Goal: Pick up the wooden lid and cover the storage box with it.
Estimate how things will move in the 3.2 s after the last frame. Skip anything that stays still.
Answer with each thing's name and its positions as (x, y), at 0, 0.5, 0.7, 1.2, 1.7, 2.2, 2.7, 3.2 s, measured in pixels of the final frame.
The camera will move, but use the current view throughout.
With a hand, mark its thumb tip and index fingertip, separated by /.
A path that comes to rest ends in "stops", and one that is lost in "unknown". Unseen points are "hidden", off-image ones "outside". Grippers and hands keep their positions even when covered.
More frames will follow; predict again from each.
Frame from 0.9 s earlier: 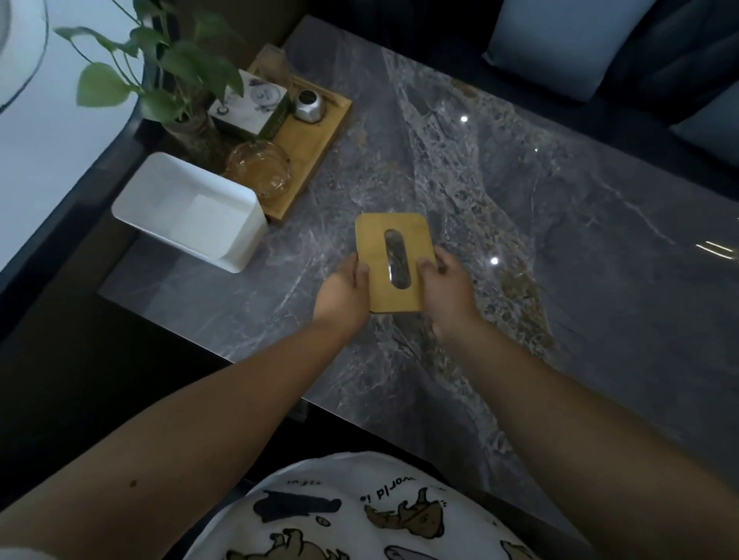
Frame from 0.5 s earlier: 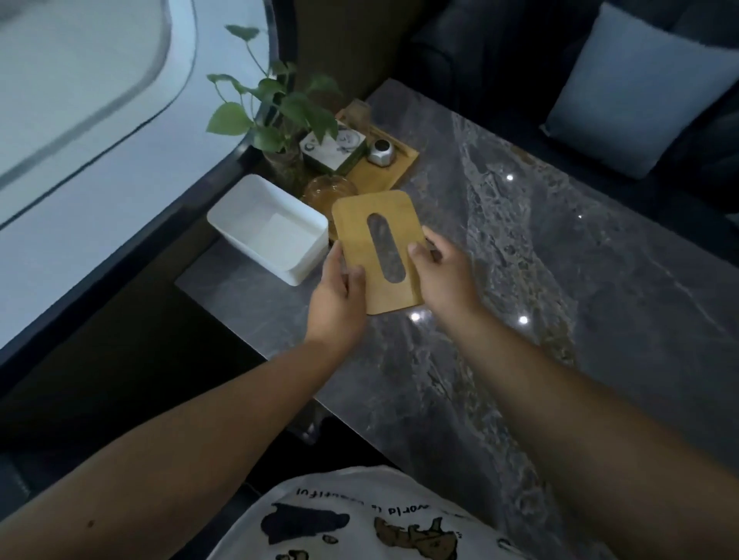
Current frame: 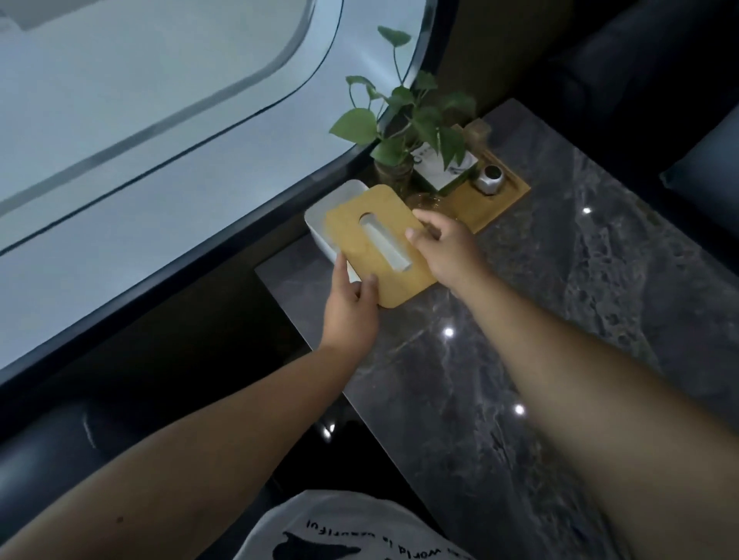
slotted wooden lid: (383, 244) (363, 230) stops
left hand: (370, 273)/(341, 244) (360, 260)/(328, 237) (357, 260)/(325, 236) (354, 258)/(321, 237) (354, 263)/(321, 236) (358, 267)/(321, 240) (357, 266)/(328, 236) (355, 262)/(329, 229)
right hand: (407, 227)/(412, 209) (385, 209)/(388, 196) (383, 208)/(385, 196) (381, 209)/(384, 195) (381, 212)/(385, 198) (380, 212)/(383, 199) (380, 211)/(378, 192) (381, 210)/(379, 191)

